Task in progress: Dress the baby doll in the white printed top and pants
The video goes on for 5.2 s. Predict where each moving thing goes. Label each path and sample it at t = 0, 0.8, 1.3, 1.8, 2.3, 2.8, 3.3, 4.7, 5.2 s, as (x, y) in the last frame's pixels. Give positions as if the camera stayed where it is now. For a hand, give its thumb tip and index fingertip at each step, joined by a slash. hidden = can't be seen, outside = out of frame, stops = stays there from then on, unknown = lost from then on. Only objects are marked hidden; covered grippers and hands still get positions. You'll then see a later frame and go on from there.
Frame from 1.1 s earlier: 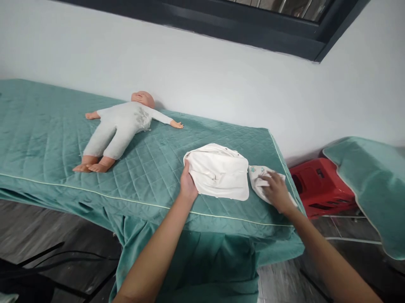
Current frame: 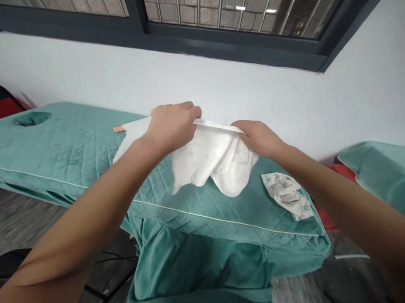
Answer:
baby doll: (134, 135) (134, 135) (134, 135) (134, 135) (134, 135) (134, 135) (134, 135) (142, 127) (165, 120)
white printed baby top: (214, 156) (221, 168) (221, 165) (221, 163) (221, 158) (218, 159) (223, 162) (220, 162) (220, 162)
left hand: (192, 121)/(195, 120) (205, 147)/(206, 144) (211, 148)/(209, 140) (214, 146)/(211, 142) (207, 171)/(208, 169) (182, 155)/(180, 146) (173, 140)/(179, 138) (130, 133)/(133, 139) (159, 123)/(166, 130)
right hand: (241, 136)/(230, 132) (237, 153)/(234, 147) (224, 151)/(232, 145) (225, 149)/(234, 144) (227, 171)/(228, 171) (221, 162)/(222, 162) (205, 148)/(206, 145) (159, 117)/(170, 113) (178, 105)/(193, 103)

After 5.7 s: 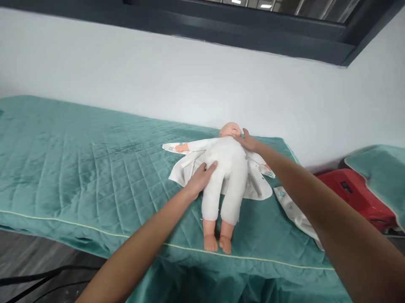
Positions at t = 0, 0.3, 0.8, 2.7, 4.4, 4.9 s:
baby doll: (227, 158) (224, 165) (235, 165) (223, 158) (218, 148) (218, 154)
white printed baby top: (225, 171) (220, 173) (214, 171) (221, 164) (227, 166) (231, 159)
left hand: (215, 161)/(215, 165) (199, 155)/(198, 152) (187, 149)/(186, 150) (222, 138)/(221, 139) (248, 152)/(252, 150) (247, 157)/(247, 157)
right hand: (234, 135)/(244, 129) (204, 142)/(202, 134) (202, 147)/(203, 143) (239, 154)/(238, 146) (265, 154)/(265, 158) (286, 143)/(276, 147)

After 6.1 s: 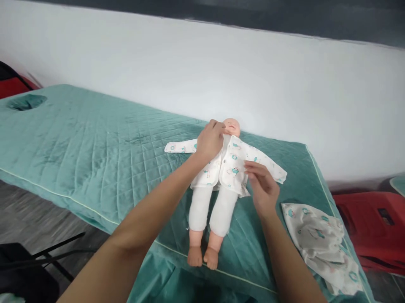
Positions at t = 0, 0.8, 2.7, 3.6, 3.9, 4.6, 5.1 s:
white printed baby pants: (320, 244) (320, 244) (313, 235) outside hidden hidden hidden
left hand: (218, 135)/(225, 130) (200, 188)/(202, 179) (178, 164)/(172, 162) unknown
right hand: (250, 175)/(246, 172) (245, 195)/(246, 191) (320, 217)/(330, 216) unknown

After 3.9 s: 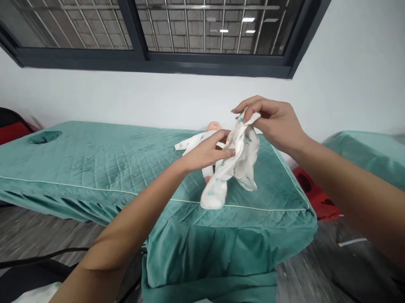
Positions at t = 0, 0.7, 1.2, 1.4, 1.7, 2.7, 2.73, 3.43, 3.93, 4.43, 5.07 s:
white printed baby pants: (237, 158) (204, 137) (217, 161) (220, 171) (217, 169) (203, 172) (205, 171) (213, 190) (212, 194) (214, 191) (219, 177)
left hand: (238, 148)/(237, 140) (206, 66)/(202, 82) (216, 126)/(211, 128) (209, 127)/(212, 134) (225, 166)/(221, 164) (205, 153)/(210, 153) (205, 154)/(211, 154) (221, 177)/(221, 178) (222, 181)/(223, 182) (225, 180)/(226, 179) (224, 157)/(222, 160)
right hand: (244, 120)/(241, 123) (240, 111)/(243, 108) (219, 111)/(228, 120) (219, 147)/(224, 151) (219, 139)/(216, 143) (208, 153)/(205, 157) (210, 149)/(207, 152) (222, 182)/(221, 180) (223, 182)/(221, 178) (230, 180)/(228, 178) (231, 163)/(232, 164)

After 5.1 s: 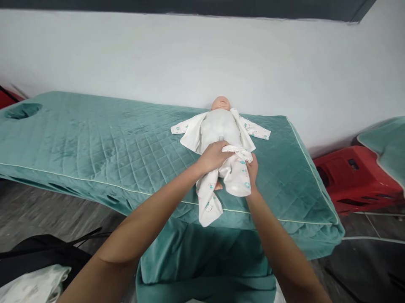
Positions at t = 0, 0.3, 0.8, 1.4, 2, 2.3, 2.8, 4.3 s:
white printed baby pants: (224, 177) (222, 165) (215, 160) (214, 158) (212, 160) (213, 156) (214, 157) (220, 179)
left hand: (233, 152)/(231, 154) (229, 139)/(229, 139) (212, 141)/(210, 142) (214, 145)/(210, 147) (208, 132)/(206, 137) (214, 147)/(213, 142) (212, 143)/(210, 143) (208, 178)/(208, 186)
right hand: (242, 158)/(243, 159) (239, 147)/(239, 145) (234, 149)/(233, 140) (221, 134)/(221, 139) (206, 147)/(211, 149) (212, 134)/(212, 136) (213, 148)/(214, 149) (216, 163)/(217, 166)

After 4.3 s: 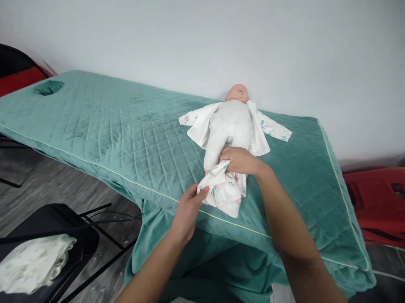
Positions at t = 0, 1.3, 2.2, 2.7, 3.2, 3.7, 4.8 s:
white printed baby pants: (223, 187) (221, 161) (221, 165) (221, 159) (225, 154) (225, 158) (226, 158)
left hand: (209, 185)/(208, 192) (211, 131)/(208, 129) (215, 140)/(218, 146) (221, 132)/(220, 137) (214, 116)/(213, 121) (209, 129)/(212, 128) (213, 119)/(212, 119)
right hand: (222, 166)/(223, 170) (225, 144)/(226, 149) (234, 159)/(233, 154) (237, 142)/(240, 139) (251, 131)/(255, 129) (249, 134)/(251, 133) (248, 137)/(246, 139)

